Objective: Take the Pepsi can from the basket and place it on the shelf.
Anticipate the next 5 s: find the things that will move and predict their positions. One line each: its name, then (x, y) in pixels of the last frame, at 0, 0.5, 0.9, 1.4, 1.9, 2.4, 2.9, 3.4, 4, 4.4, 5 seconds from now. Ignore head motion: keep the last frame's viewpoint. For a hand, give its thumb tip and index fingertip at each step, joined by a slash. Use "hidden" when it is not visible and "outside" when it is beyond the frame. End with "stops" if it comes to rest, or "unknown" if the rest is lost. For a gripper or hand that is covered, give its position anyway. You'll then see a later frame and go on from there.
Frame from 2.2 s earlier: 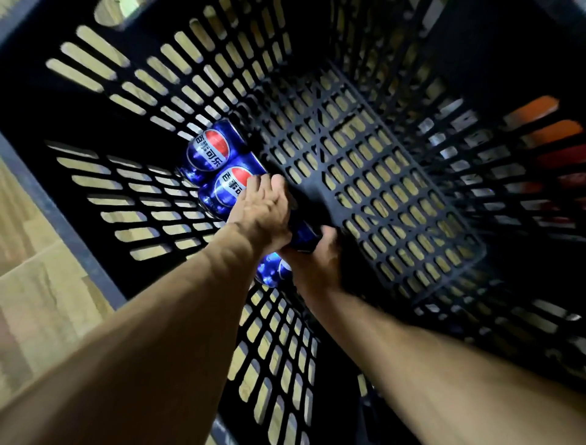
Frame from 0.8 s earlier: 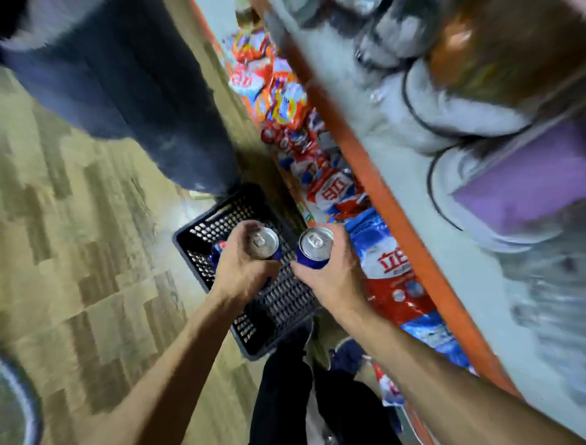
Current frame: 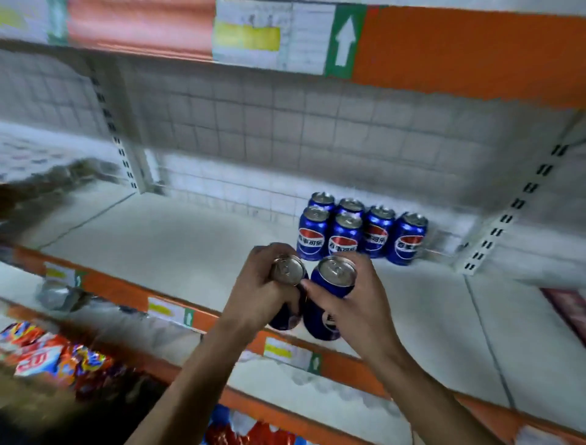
blue Pepsi can: (287, 292) (359, 274) (365, 265) (367, 258) (368, 252) (368, 248) (390, 251) stops
blue Pepsi can: (329, 295) (419, 271) (422, 259) stops
left hand: (292, 309)/(302, 267) (388, 280)/(387, 239) (392, 289)/(371, 240) (381, 281)/(369, 256) (388, 275)/(375, 253) (393, 274)/(382, 255) (299, 255)/(293, 237) (10, 377)/outside outside outside outside
right hand: (302, 284)/(327, 259) (404, 245)/(410, 250) (411, 252)/(425, 239) (407, 261)/(427, 239) (412, 256)/(433, 238) (412, 254)/(434, 236) (372, 280)/(416, 268) (158, 297)/(176, 267) outside outside outside

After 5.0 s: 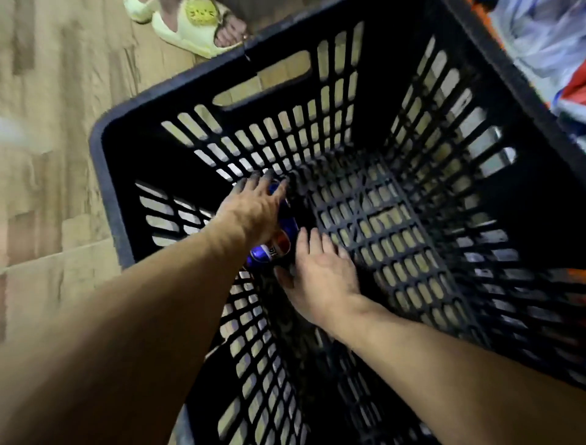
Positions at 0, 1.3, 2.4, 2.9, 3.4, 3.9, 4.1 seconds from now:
blue Pepsi can: (277, 195) (308, 231) hidden hidden hidden hidden hidden
blue Pepsi can: (273, 244) (359, 259) hidden hidden hidden hidden hidden
left hand: (279, 217)/(284, 170) (328, 245)/(311, 217) unknown
right hand: (285, 264)/(304, 224) (331, 243)/(364, 224) unknown

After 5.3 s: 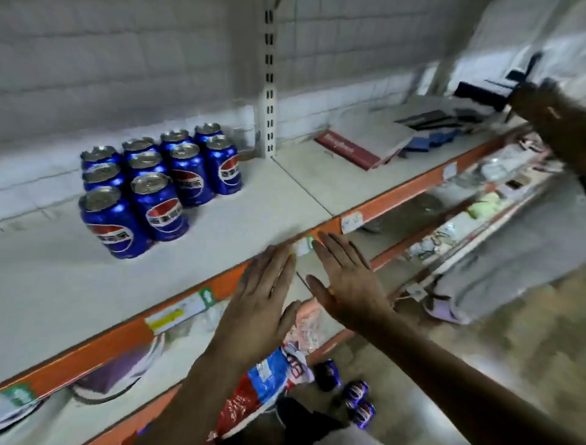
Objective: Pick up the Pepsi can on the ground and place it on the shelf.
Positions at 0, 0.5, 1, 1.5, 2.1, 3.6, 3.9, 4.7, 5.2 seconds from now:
blue Pepsi can: (328, 374) (328, 374) (328, 374) (328, 374) (335, 390) (406, 296) (336, 257) (232, 202) (228, 204)
blue Pepsi can: (355, 393) (355, 393) (355, 393) (355, 393) (361, 403) (478, 302) (387, 241) (262, 183) (260, 189)
left hand: (298, 300)/(293, 257) (398, 388)/(392, 359) (373, 398)/(374, 380) (352, 387)/(345, 371) (348, 377)/(331, 374) (440, 312)/(414, 269) (362, 262)/(338, 227) (255, 198)/(215, 173) (241, 224)/(218, 213)
right hand: (308, 275)/(314, 245) (425, 406)/(446, 401) (404, 432)/(415, 440) (373, 410)/(384, 413) (358, 391)/(371, 398) (444, 318)/(468, 279) (363, 252)/(373, 217) (256, 194)/(248, 173) (258, 210)/(262, 185)

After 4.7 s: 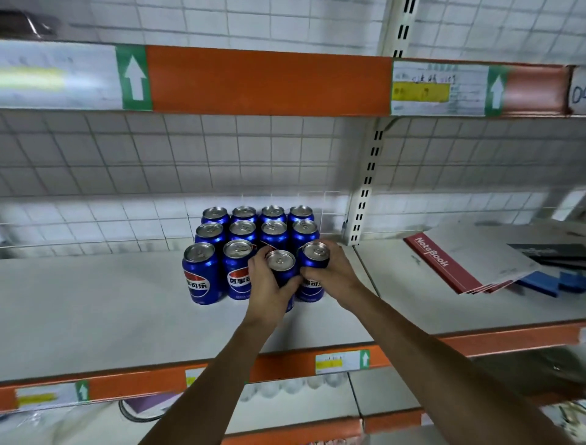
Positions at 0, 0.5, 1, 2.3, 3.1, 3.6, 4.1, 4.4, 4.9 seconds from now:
blue Pepsi can: (281, 278) (278, 279) (273, 267) (283, 266) stops
left hand: (302, 281)/(274, 249) (283, 302)/(265, 286) (286, 285)/(267, 271) outside outside outside outside outside outside
right hand: (304, 278)/(302, 256) (304, 292)/(316, 267) (300, 289)/(312, 260) outside outside outside outside outside outside

